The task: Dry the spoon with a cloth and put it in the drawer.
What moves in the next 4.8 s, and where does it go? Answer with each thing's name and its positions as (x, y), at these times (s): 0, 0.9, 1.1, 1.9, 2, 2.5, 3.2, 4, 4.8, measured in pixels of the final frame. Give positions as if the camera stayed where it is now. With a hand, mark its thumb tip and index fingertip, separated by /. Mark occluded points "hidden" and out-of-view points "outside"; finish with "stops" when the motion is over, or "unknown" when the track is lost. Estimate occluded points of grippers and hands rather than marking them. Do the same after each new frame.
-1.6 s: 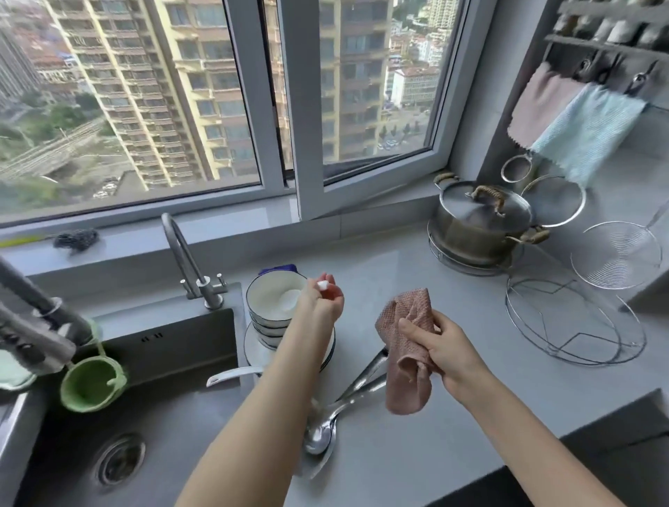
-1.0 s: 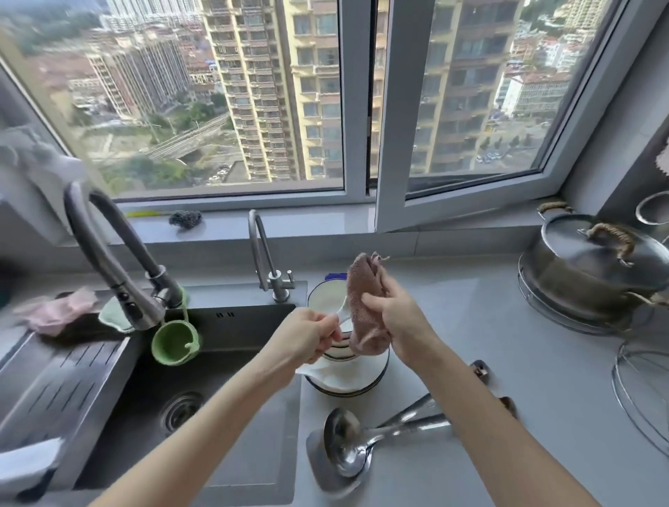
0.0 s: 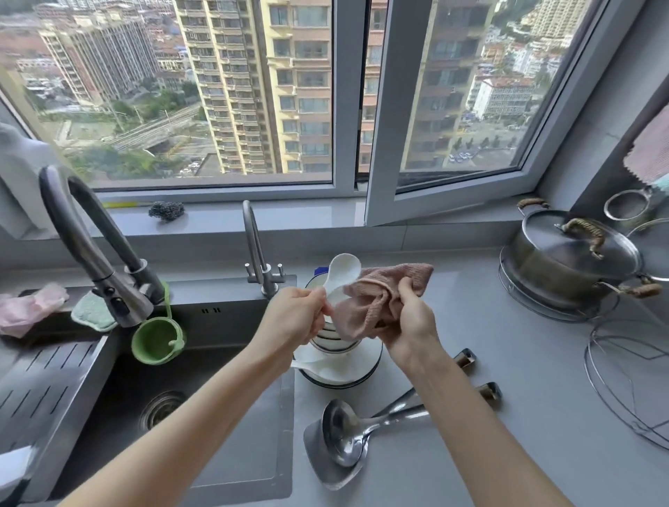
pink cloth: (378, 300) (366, 327) (372, 329) (357, 375) (385, 406) outside hidden hidden hidden
small white soup spoon: (337, 280) (370, 324) (375, 329) (338, 311) (351, 339) outside hidden hidden hidden
left hand: (322, 286)/(329, 313) (357, 276)/(359, 290) (361, 283)/(364, 285) (351, 316)/(354, 315) (365, 313)/(362, 313) outside unknown
right hand: (397, 277)/(372, 282) (361, 311)/(352, 311) (368, 323)/(354, 307) (353, 355)/(350, 343) (376, 391)/(372, 372) outside unknown

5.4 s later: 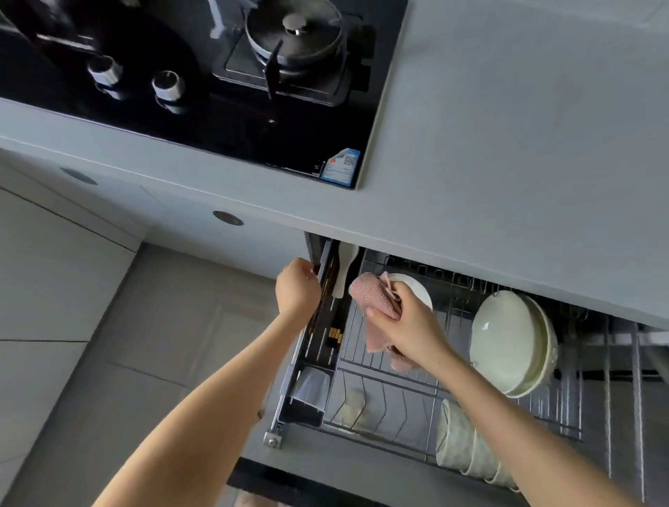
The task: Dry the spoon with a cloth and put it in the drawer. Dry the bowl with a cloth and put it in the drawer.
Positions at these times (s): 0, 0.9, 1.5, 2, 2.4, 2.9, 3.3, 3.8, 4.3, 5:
pink cloth: (376, 308) outside outside outside outside hidden hidden hidden hidden outside
left hand: (302, 275)/(307, 265) outside outside outside outside unknown
right hand: (366, 306)/(376, 289) outside outside outside outside unknown

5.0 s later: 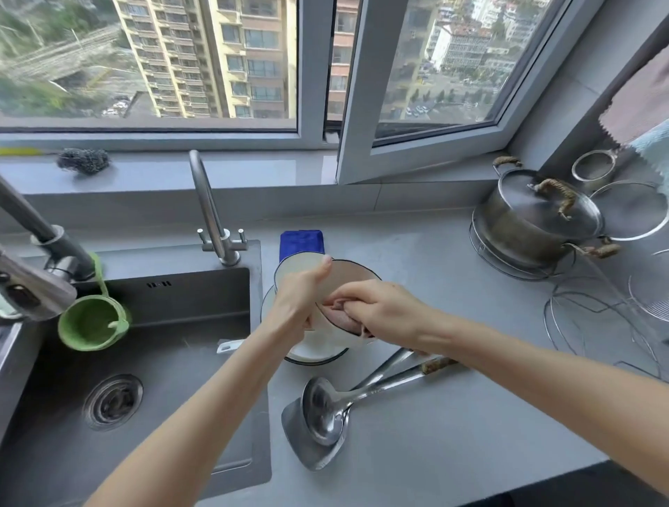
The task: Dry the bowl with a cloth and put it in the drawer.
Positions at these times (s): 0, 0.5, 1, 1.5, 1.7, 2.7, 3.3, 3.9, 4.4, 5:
pink cloth: (343, 317) (354, 287) (371, 251) (356, 262) (357, 254) (387, 281) (506, 359) outside hidden hidden
white bowl with dark rim: (343, 301) (327, 282) (358, 271) (357, 299) (357, 286) (367, 294) (427, 320) outside hidden hidden
left hand: (331, 255)/(337, 285) (303, 237)/(319, 258) (332, 231)/(335, 267) (360, 227)/(354, 267) (351, 235)/(356, 251) (332, 311)/(355, 256) (410, 337)/(410, 342) outside unknown
right hand: (347, 300)/(320, 305) (358, 281)/(346, 288) (362, 275)/(370, 247) (361, 278)/(353, 247) (363, 270)/(364, 245) (374, 297)/(390, 289) (486, 351)/(523, 291) outside unknown

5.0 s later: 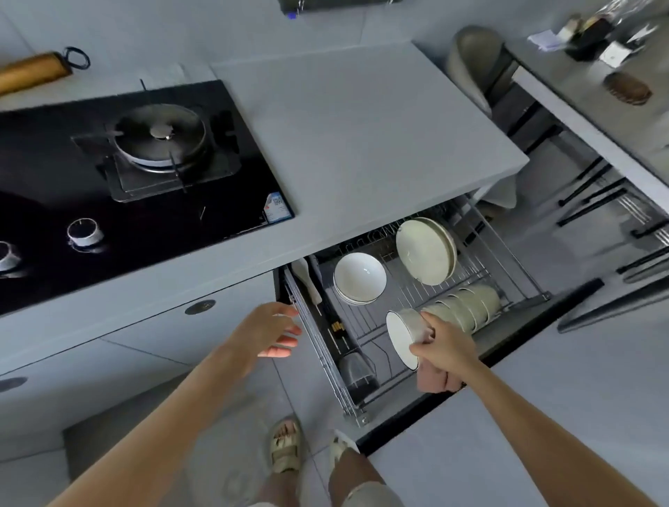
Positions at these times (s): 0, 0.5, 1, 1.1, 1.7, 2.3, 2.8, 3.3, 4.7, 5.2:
pink cloth: (437, 376) (406, 379) (389, 358) (368, 349) hidden hidden hidden hidden hidden hidden
white bowl with dark rim: (409, 337) (385, 351) (375, 356) hidden hidden hidden hidden hidden hidden hidden
left hand: (290, 320)/(300, 315) (292, 340)/(301, 330) (270, 393)/(277, 381) (266, 405)/(272, 392) unknown
right hand: (413, 345)/(416, 312) (384, 360)/(386, 339) (373, 340)/(375, 330) (354, 328)/(352, 317) unknown

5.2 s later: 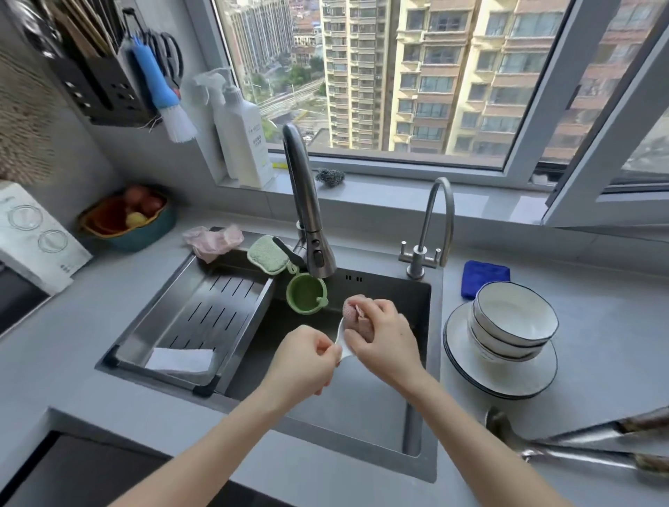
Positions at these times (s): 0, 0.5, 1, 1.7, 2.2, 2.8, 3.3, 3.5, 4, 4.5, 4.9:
pink cloth: (358, 316) (367, 321) (344, 320) (213, 239) (121, 127) (107, 98) (119, 99) (120, 105) (98, 98) (179, 175) (539, 466)
white plastic rice paddle: (343, 343) (342, 321) (347, 338) (104, 191) outside outside (15, 5) (12, 6) (12, 17) (12, 17) hidden
left hand: (330, 347)/(330, 373) (340, 323)/(339, 354) (314, 282)/(311, 302) (70, 178)/(77, 184) outside outside outside outside outside (152, 120)/(145, 105) (427, 330)/(442, 343)
right hand: (346, 328)/(345, 303) (367, 298)/(359, 296) (341, 329)/(328, 297) (198, 246)/(201, 215) (111, 131)/(107, 102) (99, 100)/(93, 75) (116, 119)/(108, 94) (115, 123)/(111, 100) (88, 102)/(85, 69) (156, 172)/(181, 160) (539, 434)/(538, 393)

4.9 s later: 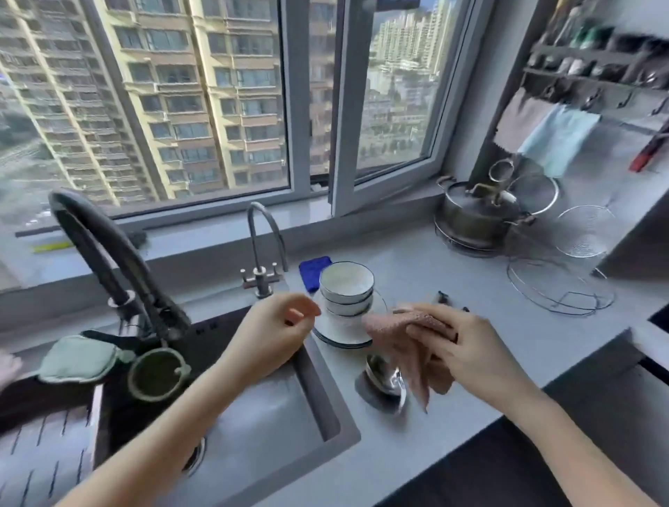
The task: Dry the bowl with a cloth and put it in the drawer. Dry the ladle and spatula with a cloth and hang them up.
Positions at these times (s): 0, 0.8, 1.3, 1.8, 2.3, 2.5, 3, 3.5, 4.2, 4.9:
pink cloth: (411, 347) (519, 331) (531, 304) (498, 292) (318, 377) (256, 374) (260, 321) (308, 298) (297, 322) (310, 316)
steel ladle with wooden handle: (397, 364) (397, 364) (397, 374) (406, 427) (291, 468) (236, 451) (227, 423) (210, 404) (215, 419) (228, 373)
left hand: (310, 316)/(325, 317) (442, 342)/(449, 355) (434, 339)/(433, 343) (448, 398)/(451, 388) (334, 432)/(354, 436) (258, 429)/(274, 436) (224, 398)/(233, 408) (213, 377)/(212, 394) (219, 406)/(216, 420) (232, 364)/(228, 382)
right hand: (402, 330)/(391, 306) (516, 315)/(512, 304) (523, 293)/(514, 284) (483, 281)/(482, 271) (339, 378)/(302, 365) (271, 374)/(259, 360) (265, 335)/(261, 315) (309, 276)/(307, 270) (314, 307)/(317, 320) (319, 276)/(299, 286)

